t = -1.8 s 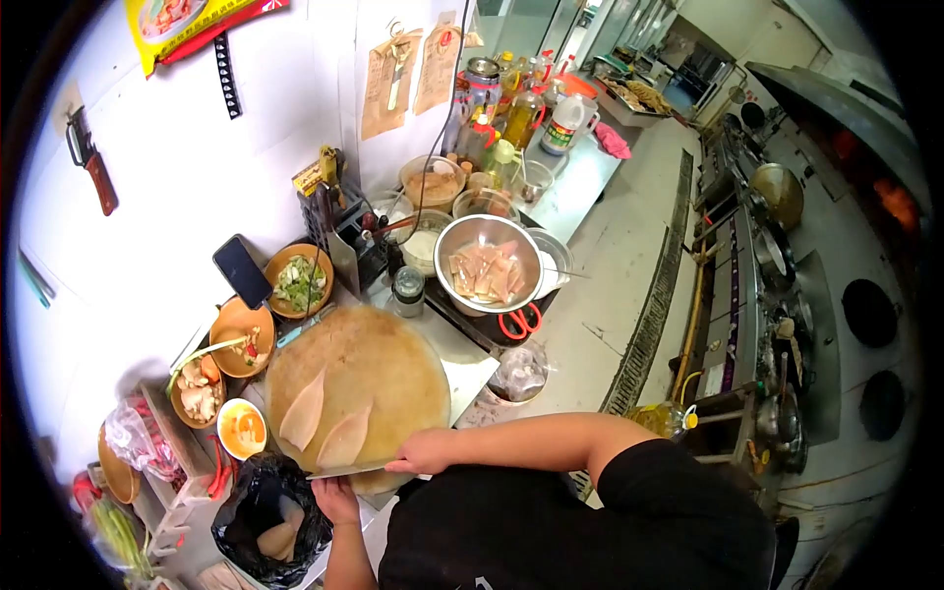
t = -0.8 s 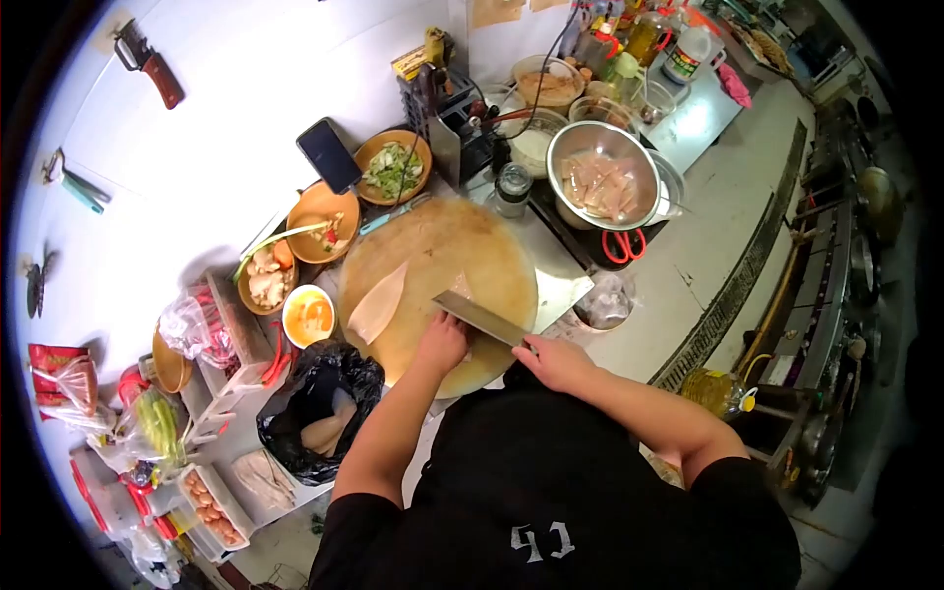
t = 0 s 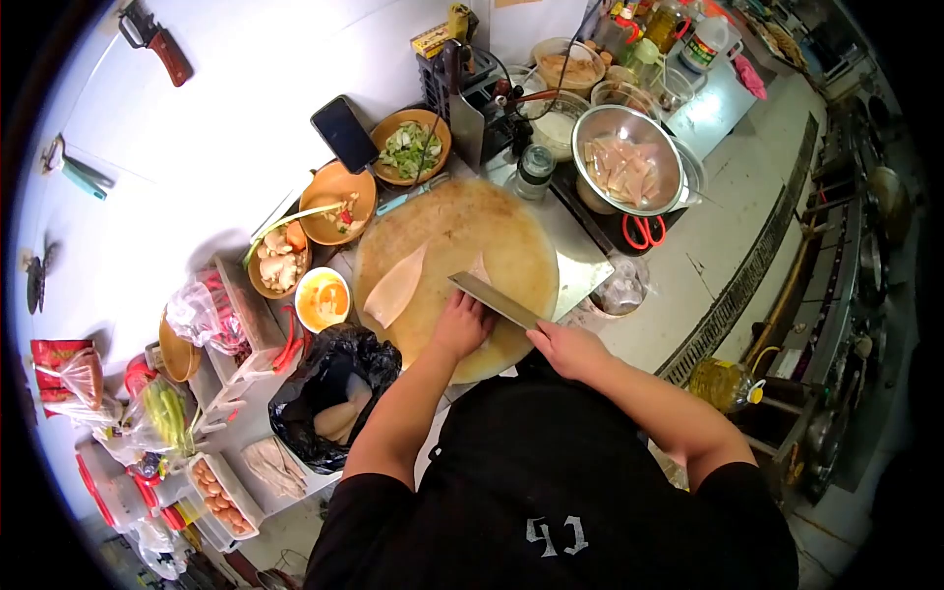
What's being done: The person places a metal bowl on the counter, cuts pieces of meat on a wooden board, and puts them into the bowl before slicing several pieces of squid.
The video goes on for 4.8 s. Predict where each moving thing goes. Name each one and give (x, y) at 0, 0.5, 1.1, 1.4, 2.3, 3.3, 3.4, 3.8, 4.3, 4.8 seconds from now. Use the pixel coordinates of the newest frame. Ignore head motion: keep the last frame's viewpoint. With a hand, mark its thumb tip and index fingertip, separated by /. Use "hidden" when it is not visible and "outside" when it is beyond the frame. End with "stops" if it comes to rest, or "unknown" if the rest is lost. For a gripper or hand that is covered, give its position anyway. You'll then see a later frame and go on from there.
steel cleaver: (494, 299) (489, 306) (485, 313) (477, 314) (469, 326) (461, 342) (465, 346) (459, 348) (477, 316) (467, 292)
pale squid piece: (478, 274) (478, 280) (476, 285) (473, 287) (469, 294) (468, 300) (467, 303) (466, 302) (469, 286) (464, 279)
left hand: (492, 317)/(487, 297) (490, 322)/(484, 300) (487, 332)/(477, 304) (482, 333)/(471, 304) (472, 343)/(466, 318) (458, 347)/(460, 334) (457, 352)/(460, 340) (448, 352)/(453, 341) (469, 339)/(466, 324) (481, 322)/(466, 292)
right hand: (533, 335)/(546, 338) (527, 340)/(540, 342) (524, 348)/(532, 348) (517, 351)/(526, 351) (508, 364)/(516, 364) (498, 381)/(503, 378) (500, 387)/(506, 385) (498, 387)/(502, 382) (518, 355)/(524, 348) (511, 313)/(525, 314)

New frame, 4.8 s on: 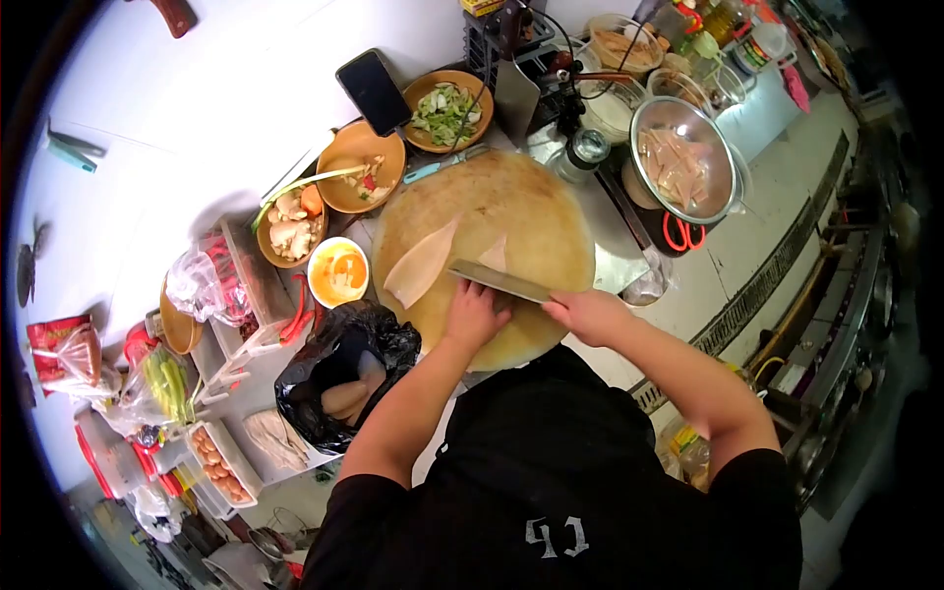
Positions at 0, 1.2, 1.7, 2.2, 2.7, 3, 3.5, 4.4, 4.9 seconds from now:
steel cleaver: (500, 280) (524, 306) (512, 307) (471, 297) (561, 337) (544, 314) (531, 305) (501, 327) (508, 265)
pale squid piece: (494, 260) (509, 287) (507, 288) (495, 283) (505, 294) (498, 291) (499, 293) (498, 288) (493, 288)
left hand: (509, 310)/(495, 276) (514, 324)/(507, 307) (513, 326)/(507, 310) (506, 324)/(499, 304) (489, 292)/(485, 273) (492, 316)/(468, 310) (499, 320)/(490, 299) (488, 332)/(481, 305) (480, 322)/(471, 292)
right hand: (547, 309)/(559, 310) (581, 327)/(582, 326) (562, 329)/(571, 325) (521, 321)/(537, 318) (620, 363)/(622, 354) (610, 353)/(613, 346) (570, 344)/(572, 338) (547, 364)/(550, 361) (547, 310)/(553, 305)

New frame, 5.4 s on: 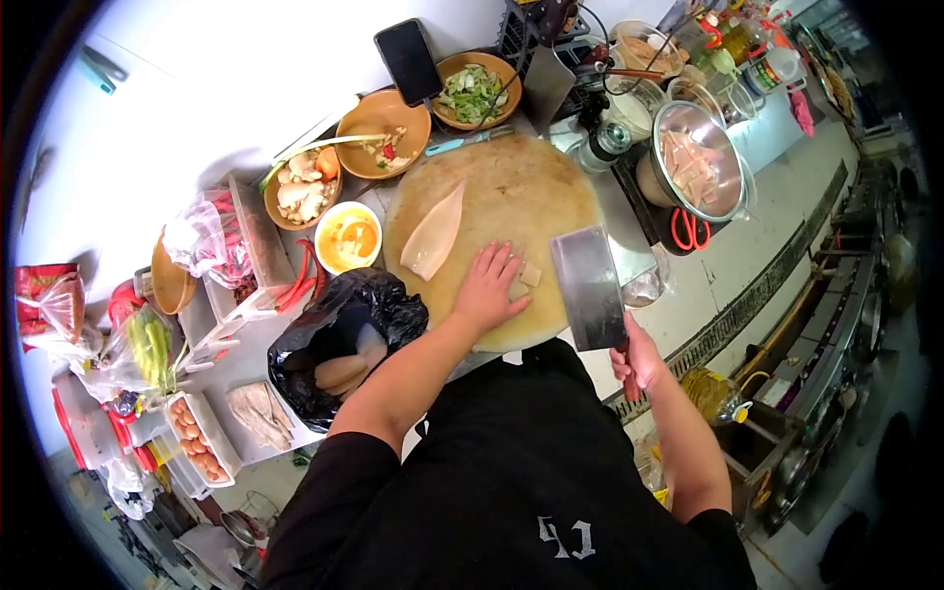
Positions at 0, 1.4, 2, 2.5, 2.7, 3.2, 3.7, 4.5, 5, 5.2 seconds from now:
steel cleaver: (588, 288) (689, 236) (561, 277) (563, 282) (558, 279) (554, 285) (538, 280) (528, 282) (513, 287) (509, 284)
pale squid piece: (522, 276) (702, 161) hidden hidden hidden hidden hidden hidden hidden hidden
pale squid piece: (434, 235) (443, 219) (532, 275) (525, 275) (521, 274) (518, 276) (516, 273) (518, 272) (508, 272) (504, 269)
left hand: (525, 299)/(516, 252) (430, 228)/(414, 216) (515, 280)/(519, 267) (529, 289)/(529, 274) (528, 289)/(529, 277) (529, 295)/(529, 283) (520, 293)/(513, 283) (513, 297)/(505, 283) (501, 302)/(495, 286) (498, 302)/(492, 288)
right hand: (623, 314)/(612, 343) (721, 294)/(712, 321) (611, 313)/(607, 313) (616, 317)/(620, 315) (609, 312)/(612, 311) (606, 314)/(609, 315) (589, 311)/(594, 311) (578, 314)/(585, 315) (565, 311)/(573, 313) (561, 313)/(571, 313)

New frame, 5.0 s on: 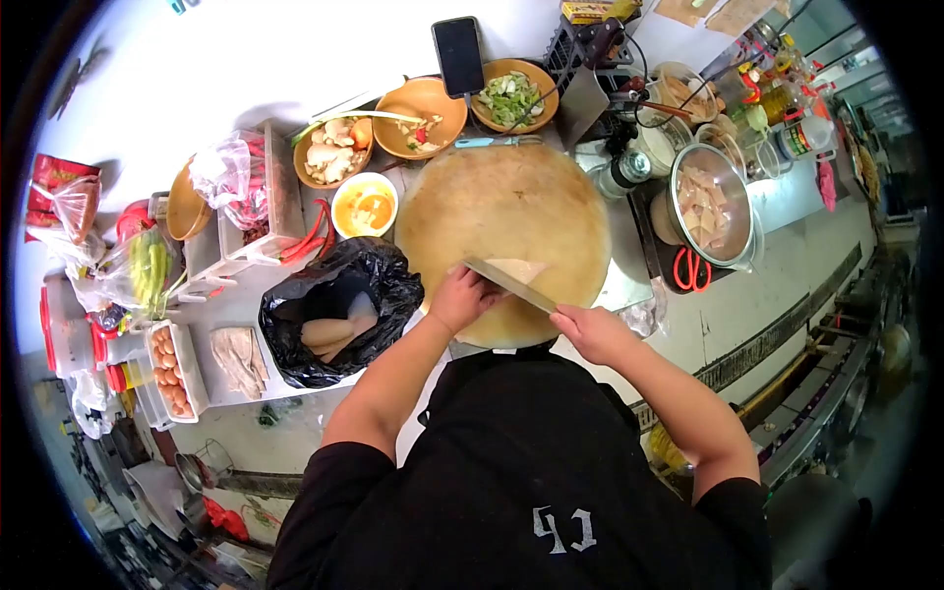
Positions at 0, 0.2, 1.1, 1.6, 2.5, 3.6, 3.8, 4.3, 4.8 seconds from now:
steel cleaver: (510, 285) (507, 282) (485, 284) (535, 278) (518, 281) (498, 284) (501, 285) (505, 295) (500, 295)
pale squid piece: (509, 271) (506, 268) (493, 266) (535, 266) (519, 263) (509, 265) stops
left hand: (496, 299)/(494, 283) (493, 298)/(490, 285) (473, 302)/(472, 283) (510, 292)/(508, 271) (494, 292)/(493, 280) (485, 291)/(485, 283) (485, 290)/(486, 281) (480, 292)/(481, 287) (475, 295)/(478, 288)
right hand: (554, 317)/(562, 323) (551, 318)/(560, 322) (529, 317)/(541, 320) (577, 317)/(581, 320) (560, 315)/(566, 320) (542, 318)/(549, 323) (542, 316)/(547, 323) (550, 327)/(555, 333) (546, 328)/(550, 332)

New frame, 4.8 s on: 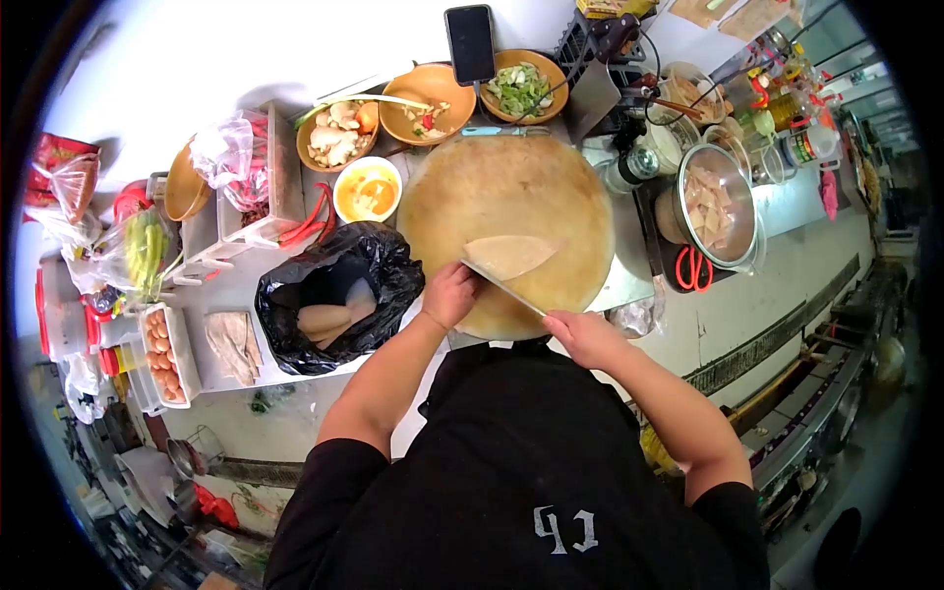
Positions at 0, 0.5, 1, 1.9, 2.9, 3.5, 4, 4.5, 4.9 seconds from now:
steel cleaver: (503, 286) (507, 292) (506, 298) (550, 283) (613, 270) (553, 269) (549, 272) (542, 268) (541, 274)
left hand: (476, 285)/(480, 278) (472, 290)/(476, 283) (471, 294)/(472, 288) (451, 339)/(461, 329) (495, 280)/(481, 276) (534, 277)/(531, 256) (527, 281)/(528, 256) (523, 283)/(531, 260) (524, 287)/(528, 264)
right hand: (549, 321)/(552, 325) (553, 329)/(556, 332) (552, 332)/(553, 334) (597, 337)/(590, 336) (653, 333)/(644, 325) (581, 318)/(587, 314) (581, 320)/(585, 322) (577, 317)/(579, 318) (575, 322)/(578, 326)

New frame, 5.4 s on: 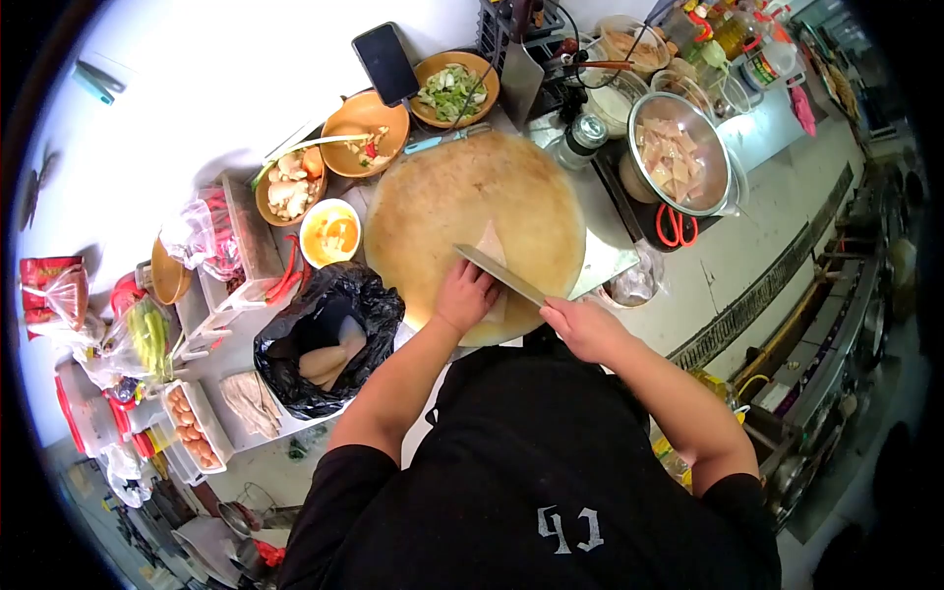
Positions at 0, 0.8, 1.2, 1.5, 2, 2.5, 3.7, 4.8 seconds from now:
steel cleaver: (500, 274) (495, 281) (493, 288) (488, 290) (492, 300) (487, 308) (476, 322) (499, 264)
left hand: (497, 289)/(495, 268) (494, 296)/(493, 276) (489, 302)/(488, 282) (485, 306)/(484, 287) (483, 311)/(482, 293) (482, 316)/(482, 300) (461, 329)/(468, 318) (500, 286)/(489, 259)
right hand: (546, 312)/(553, 314) (539, 318)/(546, 319) (538, 325)/(543, 326) (534, 329)/(539, 328) (535, 337)/(538, 335) (533, 348)/(530, 342) (518, 366)/(518, 357) (553, 287)/(558, 284)

